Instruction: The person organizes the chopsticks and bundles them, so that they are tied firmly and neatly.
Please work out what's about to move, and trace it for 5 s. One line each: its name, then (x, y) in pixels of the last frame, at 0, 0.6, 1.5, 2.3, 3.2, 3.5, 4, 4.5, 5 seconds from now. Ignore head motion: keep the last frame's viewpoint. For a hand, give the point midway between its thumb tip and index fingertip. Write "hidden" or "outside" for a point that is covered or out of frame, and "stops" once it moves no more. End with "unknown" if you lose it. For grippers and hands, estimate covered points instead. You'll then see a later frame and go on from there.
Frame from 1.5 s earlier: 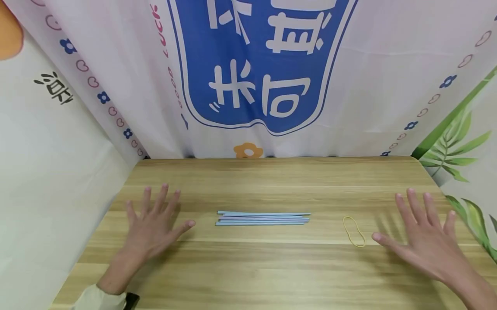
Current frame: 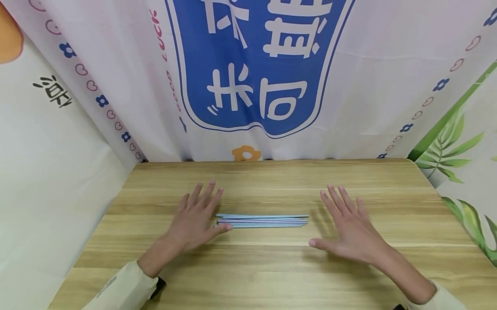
right hand: (308, 214) (290, 213) (277, 216) (277, 217) (277, 221) (277, 222) stops

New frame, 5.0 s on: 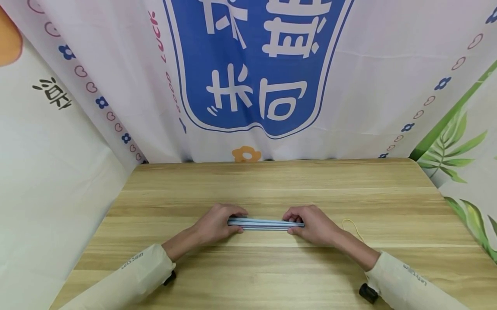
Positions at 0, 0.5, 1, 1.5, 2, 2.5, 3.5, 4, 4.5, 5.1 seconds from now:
bunch of light blue chopsticks: (264, 225) (264, 224) (264, 225) (265, 226) (267, 225) (271, 221) (285, 221) stops
left hand: (240, 223) (240, 225) (240, 223) (240, 224) (240, 226) (243, 222) (259, 222) (261, 218) (264, 220) (259, 222)
right hand: (279, 227) (281, 229) (281, 230) (283, 229) (284, 231) (288, 228) (298, 224) (301, 221) (300, 223) (297, 225)

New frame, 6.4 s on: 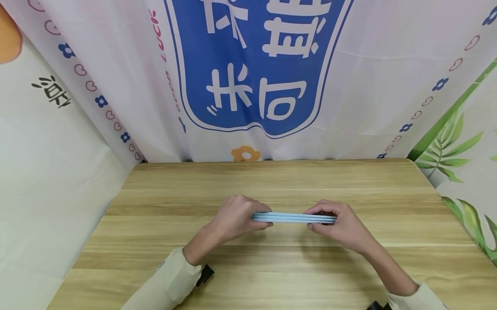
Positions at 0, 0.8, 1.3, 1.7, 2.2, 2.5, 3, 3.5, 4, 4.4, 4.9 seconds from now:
right hand: (298, 222) (303, 219) (305, 217) (315, 202) (319, 198) (312, 202) (312, 202) (306, 208) (309, 205) (307, 207) (306, 209)

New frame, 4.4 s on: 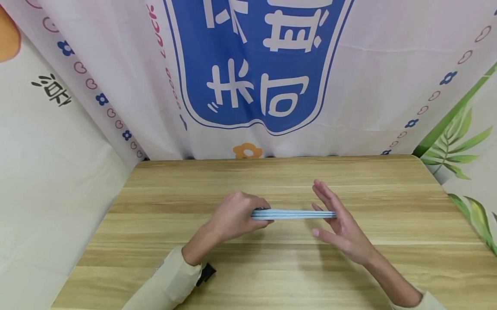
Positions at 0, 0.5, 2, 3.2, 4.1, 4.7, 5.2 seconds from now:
bunch of light blue chopsticks: (290, 214) (289, 215) (284, 215) (286, 218) (288, 219) (283, 213) (281, 205)
yellow rubber band: hidden hidden (357, 231) (360, 240) (334, 217) (321, 212) (321, 216)
left hand: (264, 218) (263, 218) (257, 218) (259, 220) (262, 222) (258, 217) (255, 211)
right hand: (309, 206) (308, 207) (343, 217) (341, 224) (321, 203) (315, 211) (313, 215)

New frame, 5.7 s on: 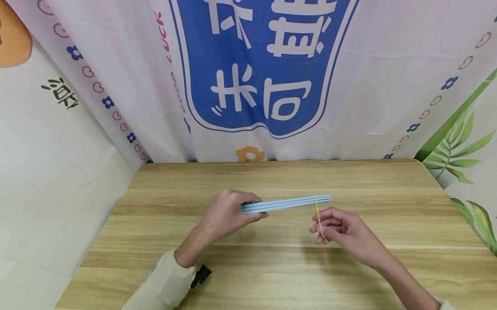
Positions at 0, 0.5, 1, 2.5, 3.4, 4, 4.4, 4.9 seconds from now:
bunch of light blue chopsticks: (283, 204) (282, 205) (282, 200) (289, 219) (284, 207) (281, 203) stops
yellow rubber band: (321, 220) (313, 225) (316, 224) (326, 232) (322, 224) (317, 222) (312, 225) (318, 226)
left hand: (257, 211) (257, 214) (258, 208) (261, 221) (260, 213) (257, 210) stops
right hand: (309, 224) (297, 227) (302, 219) (308, 225) (318, 213) (311, 227) (297, 237) (305, 224)

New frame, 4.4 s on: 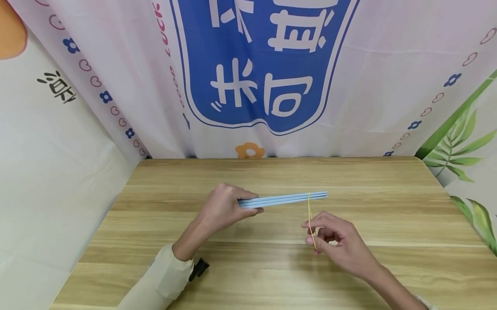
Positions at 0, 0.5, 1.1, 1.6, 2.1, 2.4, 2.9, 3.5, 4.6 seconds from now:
bunch of light blue chopsticks: (280, 200) (280, 198) (283, 199) (282, 203) (283, 206) stops
yellow rubber band: (311, 222) (318, 223) (315, 226) (324, 223) (329, 224) (330, 223) (329, 214) (325, 214) (314, 211)
right hand: (297, 235) (305, 222) (303, 218) (310, 212) (316, 210) (318, 209) (314, 210) (315, 207) (309, 211)

